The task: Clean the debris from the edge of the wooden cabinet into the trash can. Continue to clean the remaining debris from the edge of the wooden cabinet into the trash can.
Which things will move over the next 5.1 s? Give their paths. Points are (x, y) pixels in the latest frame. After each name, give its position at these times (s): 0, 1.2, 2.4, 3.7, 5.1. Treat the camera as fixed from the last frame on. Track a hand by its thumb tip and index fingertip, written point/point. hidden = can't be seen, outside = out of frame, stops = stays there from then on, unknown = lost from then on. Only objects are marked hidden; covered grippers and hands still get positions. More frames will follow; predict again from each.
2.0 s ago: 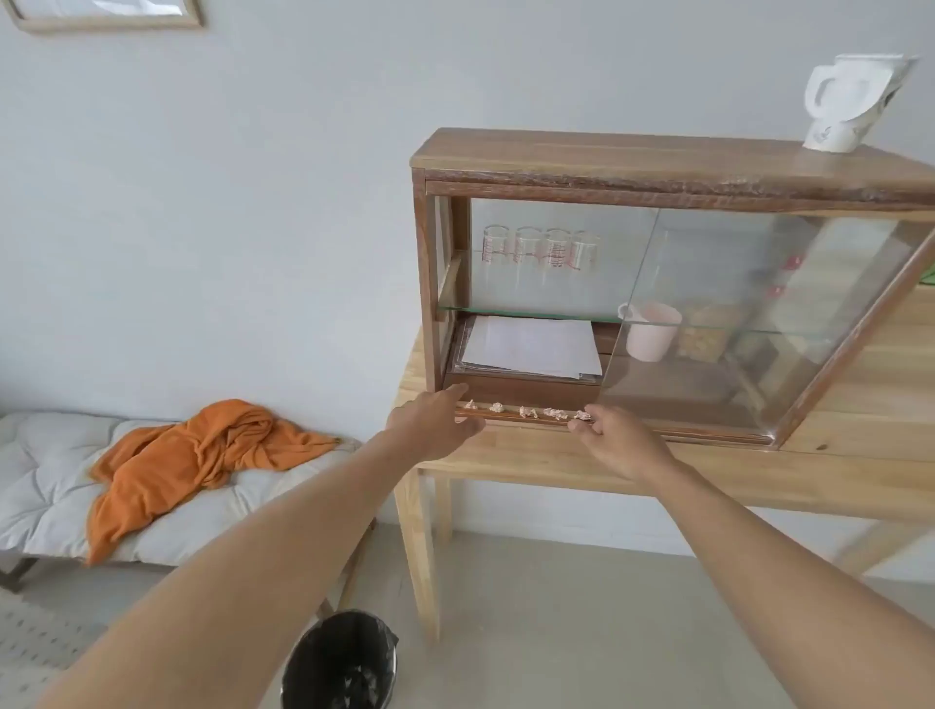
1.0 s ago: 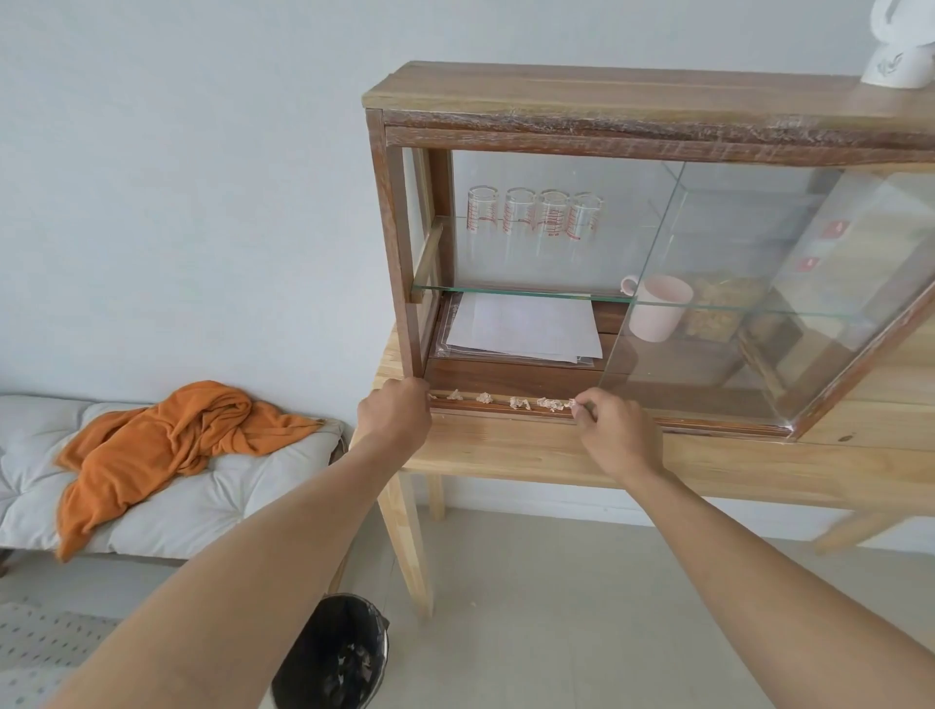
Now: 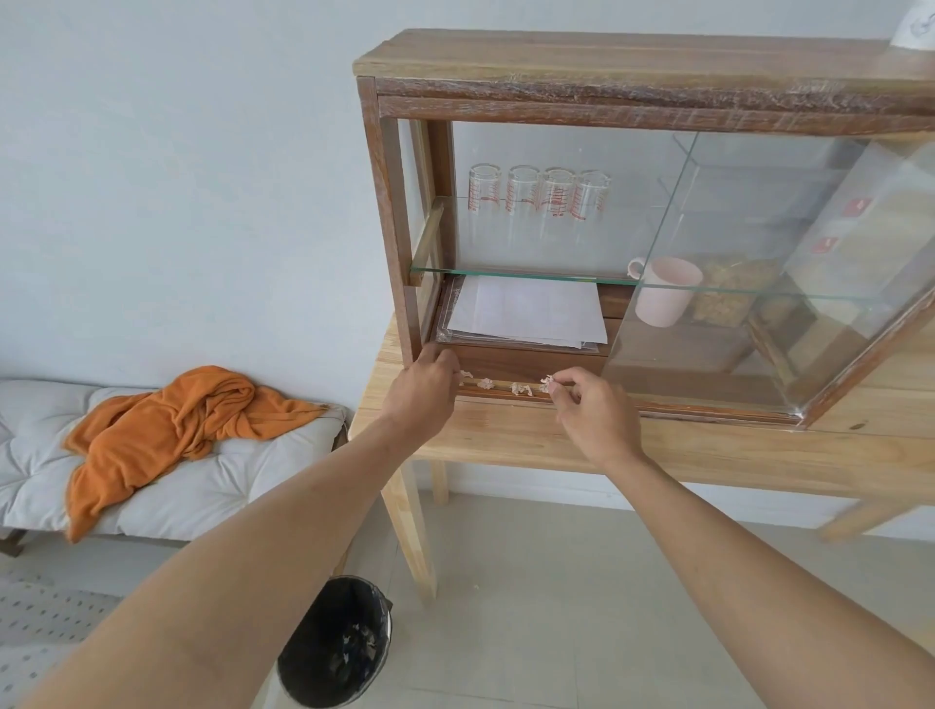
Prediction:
small pale debris scrap: (465, 377) (342, 458) (239, 603) hidden hidden
small pale debris scrap: (548, 382) (391, 469) hidden hidden hidden
pinkish crumpled debris bits: (485, 383) (485, 383) (485, 383) (485, 383) (514, 387)
left hand: (453, 369)/(450, 371) (329, 467)/(333, 469) (235, 610)/(230, 591) (488, 396)/(480, 371) (514, 386)/(511, 384)
right hand: (554, 384)/(550, 384) (386, 468)/(390, 472) (297, 573)/(306, 558) (562, 403)/(564, 392) (561, 391)/(559, 397)

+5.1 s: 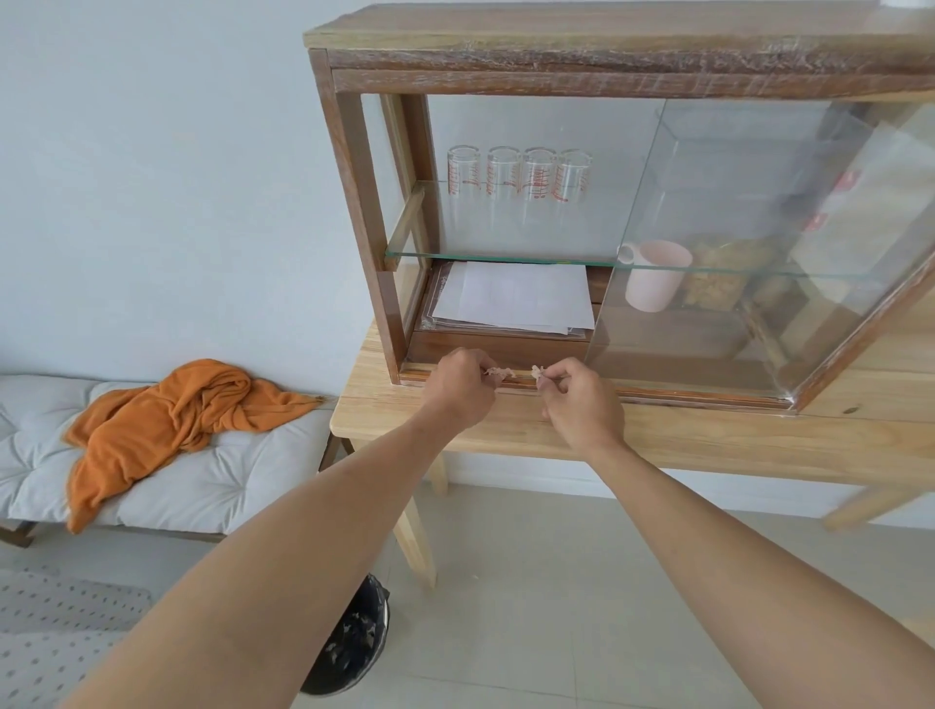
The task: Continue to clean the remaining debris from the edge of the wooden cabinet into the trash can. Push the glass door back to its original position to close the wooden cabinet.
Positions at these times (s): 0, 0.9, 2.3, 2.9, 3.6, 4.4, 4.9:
pinkish crumpled debris bits: (498, 374) (296, 481) hidden hidden hidden hidden hidden
whitish crumpled debris bits: (538, 373) (345, 472) hidden hidden hidden hidden hidden
sliding glass cabinet door: (749, 256) (749, 256) (749, 256) (749, 256) (749, 256) (685, 257) (566, 254)
left hand: (497, 373)/(494, 371) (288, 487)/(287, 488) (230, 520)/(224, 499) (371, 363)/(360, 332) (409, 356)/(375, 300) (415, 358)/(379, 296) (414, 361)/(382, 297)
right hand: (544, 377)/(543, 383) (349, 475)/(354, 482) (336, 494)/(343, 490) (537, 385)/(532, 392) (588, 374)/(584, 331) (580, 331)/(559, 264) (498, 314)/(451, 260)

